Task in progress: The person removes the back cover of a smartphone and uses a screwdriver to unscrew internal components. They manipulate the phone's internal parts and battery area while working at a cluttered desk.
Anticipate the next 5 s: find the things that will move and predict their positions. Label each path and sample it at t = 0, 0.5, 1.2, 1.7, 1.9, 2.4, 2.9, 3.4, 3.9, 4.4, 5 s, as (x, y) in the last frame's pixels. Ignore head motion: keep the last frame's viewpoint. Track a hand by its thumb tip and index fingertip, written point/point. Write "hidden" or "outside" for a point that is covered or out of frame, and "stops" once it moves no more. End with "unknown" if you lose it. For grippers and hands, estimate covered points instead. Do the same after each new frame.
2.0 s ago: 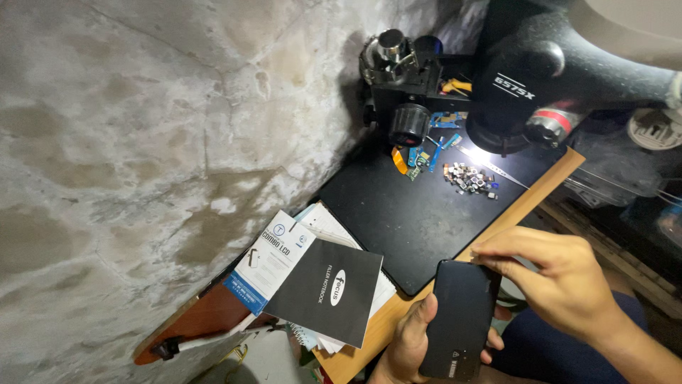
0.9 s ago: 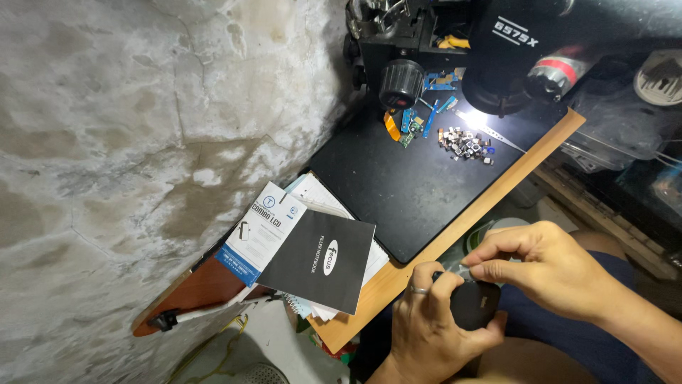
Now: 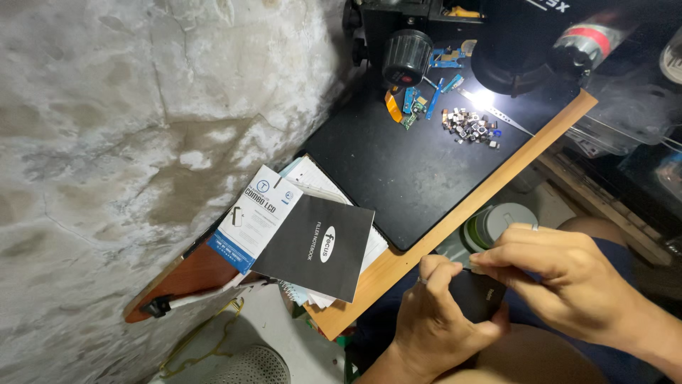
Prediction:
black smartphone body: (475, 295) (480, 296) (485, 297) (487, 296) (490, 298) (484, 299) (481, 294) stops
black phone back cover: (475, 298) (480, 298) (485, 299) (487, 298) (490, 300) (484, 301) (481, 296) stops
left hand: (503, 307)/(457, 266) (505, 314)/(460, 256) (508, 310)/(475, 268) (504, 307)/(480, 264) (506, 309)/(474, 264) (506, 310)/(469, 266) (501, 307)/(472, 265) (499, 296)/(475, 258) (501, 300)/(479, 263) (504, 302)/(486, 255) (501, 299)/(483, 263)
right hand: (496, 278)/(481, 263) (497, 279)/(487, 271) (488, 263)/(478, 267) (508, 276)/(489, 271) (507, 280)/(491, 273) (489, 266)/(482, 267) (484, 264)/(477, 268) (486, 269)/(476, 267) (491, 274)/(490, 273) (483, 264)/(481, 267) (490, 272)/(486, 268)

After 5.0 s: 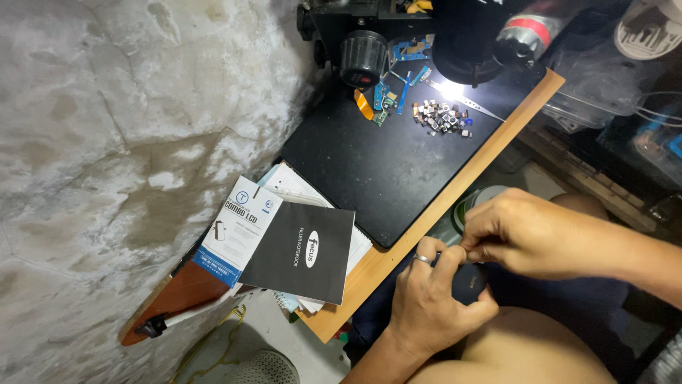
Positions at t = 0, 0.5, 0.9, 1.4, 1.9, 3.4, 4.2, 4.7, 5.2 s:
black smartphone body: (468, 283) (469, 284) (462, 280) (461, 280) (461, 282) (454, 285) (450, 289) (441, 308) (423, 307)
black phone back cover: (468, 285) (469, 286) (462, 282) (461, 282) (461, 284) (454, 287) (450, 289) (441, 310) (421, 309)
metal razor blade: hidden hidden (474, 250) (469, 255) (465, 254) (462, 262) (459, 261) (474, 209) (487, 81)
left hand: (484, 288)/(463, 254) (485, 286)/(464, 256) (479, 285)/(454, 255) (479, 284)/(452, 255) (477, 285)/(454, 257) (477, 287)/(444, 256) (474, 282)/(444, 256) (460, 266)/(430, 255) (436, 259)/(405, 252)
right hand: (471, 261)/(467, 258) (470, 259)/(470, 251) (487, 252)/(478, 241) (487, 263)/(475, 249) (489, 269)/(475, 253) (472, 268)/(462, 260) (477, 261)/(463, 258) (473, 217)/(468, 195) (483, 82)/(490, 84)

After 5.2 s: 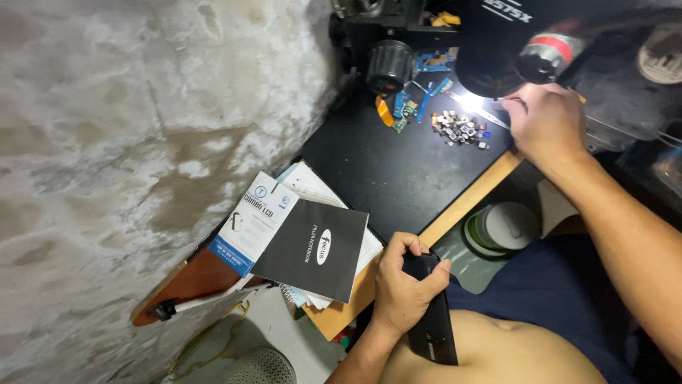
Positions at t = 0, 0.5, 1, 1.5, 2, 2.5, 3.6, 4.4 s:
black smartphone body: (432, 309) (429, 312) (433, 314) (434, 317) (438, 320) (440, 323) (433, 309) (435, 309)
black phone back cover: (429, 311) (427, 314) (432, 317) (432, 319) (436, 322) (438, 326) (427, 313) (430, 311)
metal razor blade: (508, 99) (498, 109) stops
left hand: (447, 264)/(418, 255) (439, 267)/(409, 258) (452, 282)/(419, 260) (453, 284)/(418, 262) (441, 277)/(422, 265) (453, 271)/(421, 269) (421, 255)/(415, 259) (420, 281)/(413, 249)
right hand: (505, 100)/(511, 102) (461, 237)/(450, 231) (445, 265)/(436, 265) (448, 263)/(439, 263) (455, 267)/(440, 260) (450, 289)/(434, 264) (448, 324)/(422, 254) (440, 309)/(420, 249)

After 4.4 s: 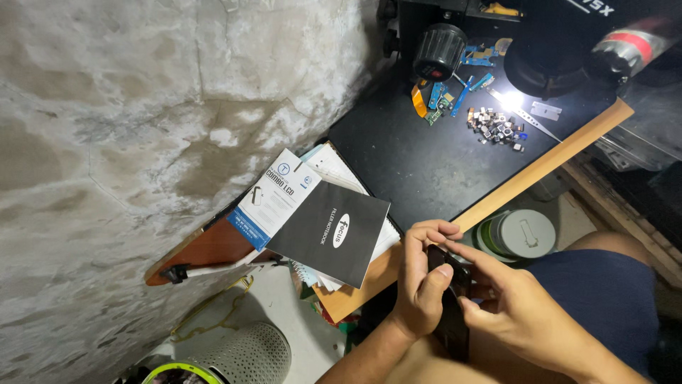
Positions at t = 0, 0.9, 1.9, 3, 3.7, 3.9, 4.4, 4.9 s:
black smartphone body: (455, 302) (471, 288) (473, 236) (519, 190) (464, 253) (451, 238) (437, 222) (446, 221)
black phone back cover: (450, 304) (454, 285) (466, 241) (454, 228) (447, 279) (434, 266) (417, 243) (426, 239)
left hand: (447, 272)/(443, 240) (464, 282)/(449, 238) (455, 210)/(466, 194) (415, 220)/(406, 194) (423, 235)/(430, 189) (414, 229)/(416, 175) (409, 209)/(395, 172) (414, 200)/(404, 166)
right hand: (458, 304)/(445, 243) (469, 323)/(456, 248) (467, 263)/(475, 210) (515, 188)/(499, 167) (457, 275)/(447, 244) (453, 278)/(442, 245) (447, 242)/(437, 207) (454, 244)/(448, 208)

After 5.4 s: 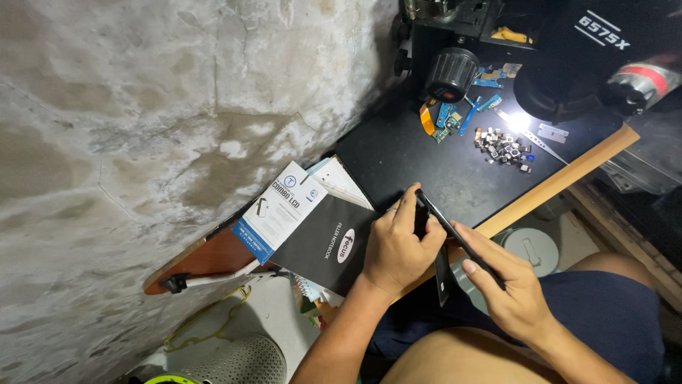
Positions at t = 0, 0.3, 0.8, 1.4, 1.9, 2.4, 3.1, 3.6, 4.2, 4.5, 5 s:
black smartphone body: (460, 239) (458, 239) (457, 243) (456, 242) (455, 236) (460, 224) (464, 218) (465, 223) (453, 248) (454, 244) (461, 227)
black phone back cover: (439, 258) (438, 256) (440, 257) (445, 255) (440, 249) (432, 243) (431, 242) (428, 243) (430, 255) (432, 253) (441, 241)
left hand: (429, 218)/(416, 183) (425, 218)/(412, 184) (423, 217)/(416, 190) (425, 209)/(418, 189) (415, 202)/(411, 208) (406, 204)/(404, 210) (399, 206)/(397, 211) (400, 205)/(396, 191) (409, 199)/(420, 201) (407, 198)/(420, 199) (450, 223)/(415, 179)
right hand: (466, 266)/(460, 228) (462, 265)/(458, 228) (460, 270)/(455, 232) (461, 268)/(458, 231) (464, 260)/(459, 225) (475, 249)/(465, 223) (492, 238)/(470, 225) (484, 249)/(472, 221) (467, 273)/(457, 240) (472, 272)/(459, 238) (477, 257)/(471, 225)

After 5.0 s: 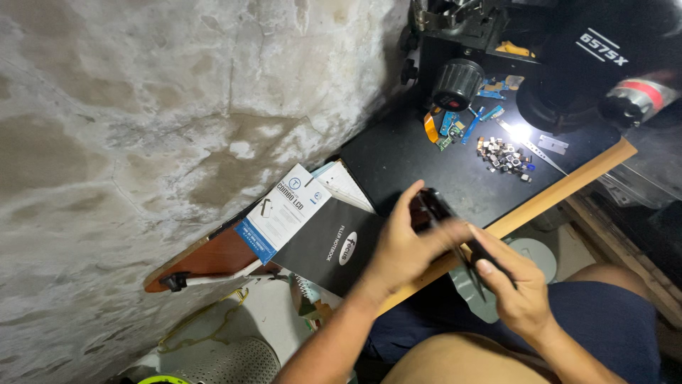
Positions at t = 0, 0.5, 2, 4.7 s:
black smartphone body: (467, 235) (468, 229) (498, 216) (404, 199)
black phone back cover: (448, 247) (436, 246) (400, 236) (340, 211)
left hand: (457, 229)/(423, 186) (439, 217)/(426, 189) (415, 216)/(395, 173) (418, 232)/(382, 191)
right hand: (482, 264)/(476, 232) (489, 261)/(478, 229) (534, 221)/(498, 204) (618, 236)/(619, 221)

